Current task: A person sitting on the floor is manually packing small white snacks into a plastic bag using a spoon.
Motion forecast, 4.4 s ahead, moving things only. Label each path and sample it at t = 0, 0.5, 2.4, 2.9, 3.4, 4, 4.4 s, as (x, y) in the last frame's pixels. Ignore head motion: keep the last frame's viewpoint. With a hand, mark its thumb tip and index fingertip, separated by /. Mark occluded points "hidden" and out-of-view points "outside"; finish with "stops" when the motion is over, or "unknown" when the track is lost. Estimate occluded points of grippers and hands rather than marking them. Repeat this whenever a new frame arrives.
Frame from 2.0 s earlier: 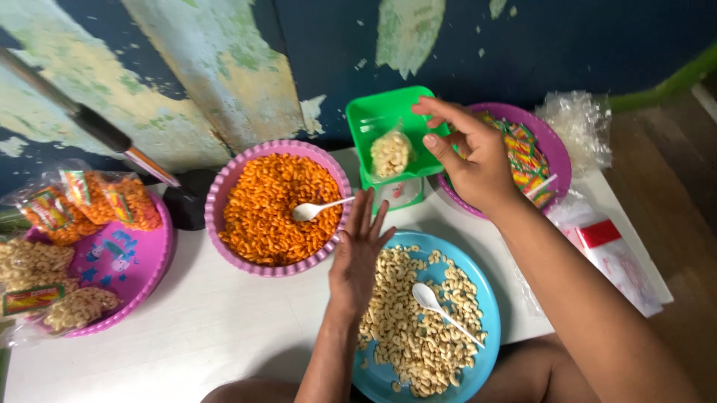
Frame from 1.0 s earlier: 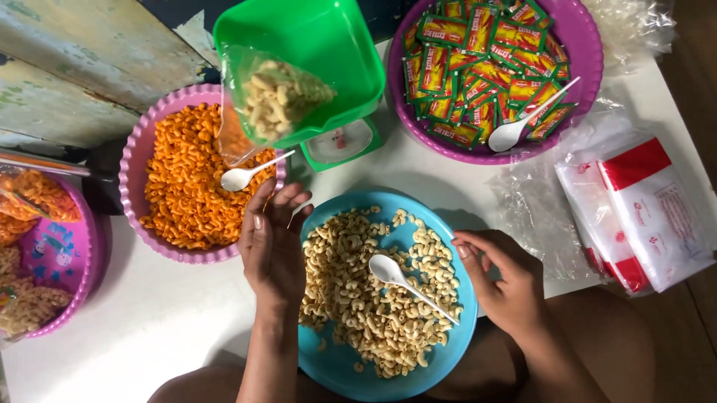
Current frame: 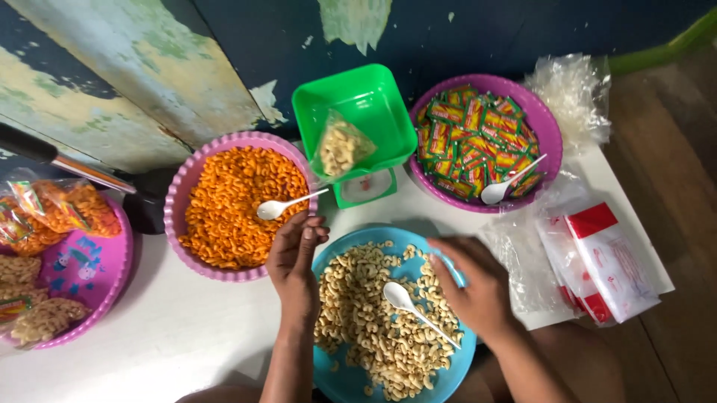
clear plastic bag of white snacks: (339, 148) (339, 148) (340, 145) (354, 134) outside outside outside
green, red and yellow seasoning sachet: hidden hidden hidden hidden (499, 381) outside outside
left hand: (310, 230)/(306, 213) (323, 232)/(324, 214) (325, 160)/(332, 139) (335, 115)/(339, 107) outside outside outside
right hand: (435, 255)/(430, 242) (449, 164)/(453, 147) unknown

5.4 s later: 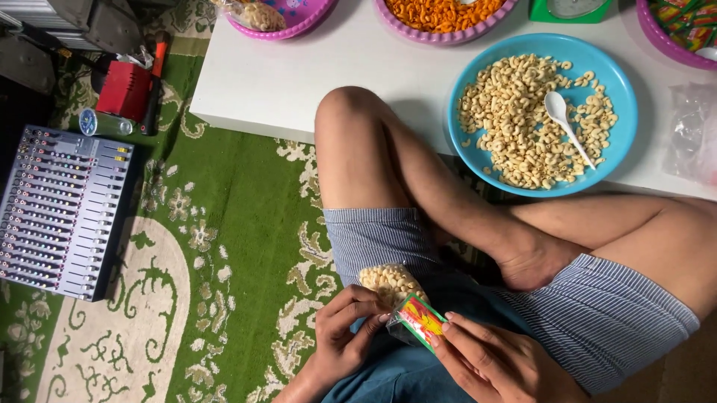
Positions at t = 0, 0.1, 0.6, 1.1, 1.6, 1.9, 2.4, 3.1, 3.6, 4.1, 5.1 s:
clear plastic bag of white snacks: (393, 291) (393, 291) (397, 293) (406, 295) (406, 295) (404, 291) (404, 291) (408, 297) (410, 295) (412, 295) (420, 292)
green, red and yellow seasoning sachet: (423, 321) (423, 319) (418, 308) (418, 309) (412, 306) (412, 302) (408, 301) (409, 306) (412, 305) (413, 306) hidden
left hand: (385, 314)/(387, 311) (387, 316)/(390, 314) (392, 317)/(399, 320) (397, 319)/(400, 315) (401, 327)/(403, 323) (404, 327)/(405, 318) (405, 324)/(407, 324) (389, 309)/(395, 280) (396, 310)/(404, 284) (409, 321)/(414, 295) (415, 306)/(416, 306)
right hand: (449, 351)/(432, 340) (451, 352)/(430, 337) (436, 342)/(423, 328) (437, 346)/(429, 333) (437, 346)/(424, 327) (437, 346)/(423, 327) (444, 347)/(421, 326) (438, 343)/(427, 327) (438, 340)/(427, 328) (437, 334)/(426, 321) (440, 340)/(420, 320)

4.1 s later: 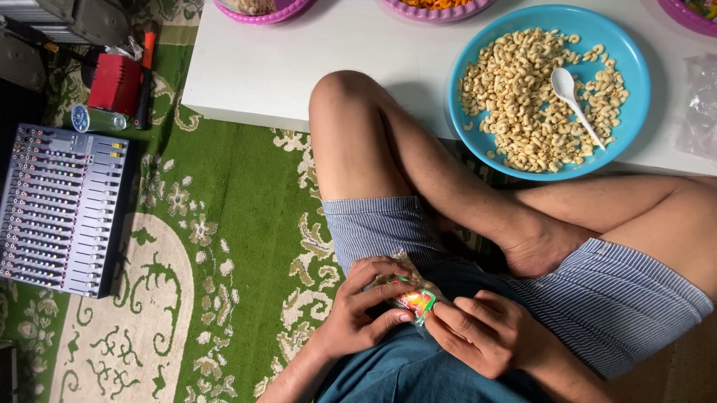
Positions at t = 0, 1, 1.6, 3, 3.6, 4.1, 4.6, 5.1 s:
clear plastic bag of white snacks: (412, 289) (421, 286) (428, 287) (420, 289) (422, 288) (416, 283) stops
left hand: (411, 315)/(415, 289) (416, 300)/(417, 301) (422, 303)/(427, 301) (393, 275)/(400, 279) (391, 281)/(401, 282) (382, 270)/(390, 269) (410, 295)/(401, 261) (415, 303)/(406, 267)
right hand: (439, 328)/(427, 315) (441, 336)/(421, 314) (427, 327)/(426, 310) (436, 325)/(433, 316) (435, 324)/(432, 313) (436, 318)/(437, 306) (440, 321)/(442, 313) (449, 323)/(443, 312)

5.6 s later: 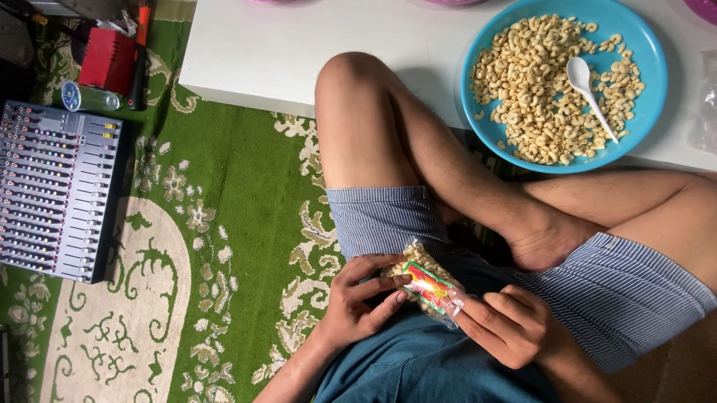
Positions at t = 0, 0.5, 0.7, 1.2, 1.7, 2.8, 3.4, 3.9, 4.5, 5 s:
clear plastic bag of white snacks: (427, 282) (426, 284) (426, 283) (469, 258) (617, 207) (636, 223) (631, 180) (656, 163) (577, 56) outside
green, red and yellow seasoning sachet: (428, 285) (426, 286) (425, 283) (446, 256) (623, 235) (621, 245) (620, 214) (643, 195) (573, 76) outside
left hand: (405, 294)/(409, 278) (412, 306)/(401, 290) (416, 311)/(413, 256) (472, 279)/(469, 228) (601, 279)/(582, 178) (656, 256)/(638, 194) (643, 220)/(637, 163) (667, 201)/(666, 161) (604, 108)/(588, 61) outside
right hand: (462, 322)/(453, 308) (475, 328)/(457, 311) (490, 315)/(485, 307) (526, 284)/(531, 265) (596, 254)/(611, 208) (626, 276)/(685, 187) (622, 238)/(712, 141) (653, 226)/outside (577, 108)/(619, 50) (446, 3)/outside

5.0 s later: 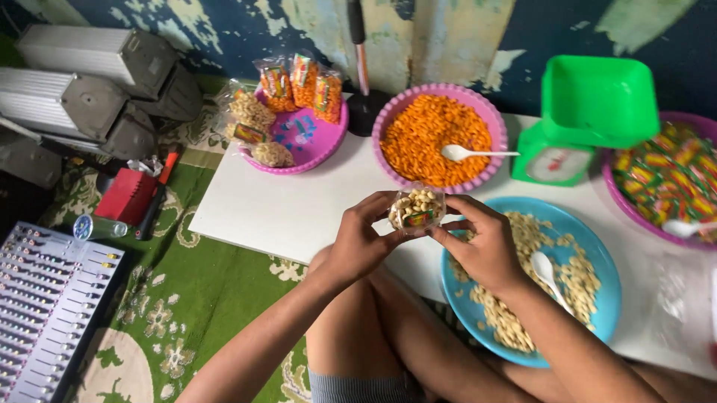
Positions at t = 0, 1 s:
clear plastic bag of white snacks: (417, 210) (300, 143)
green, red and yellow seasoning sachet: (418, 219) (305, 148)
left hand: (424, 234)/(413, 201) (311, 149)/(290, 138)
right hand: (429, 227)/(434, 203) (321, 157)/(313, 128)

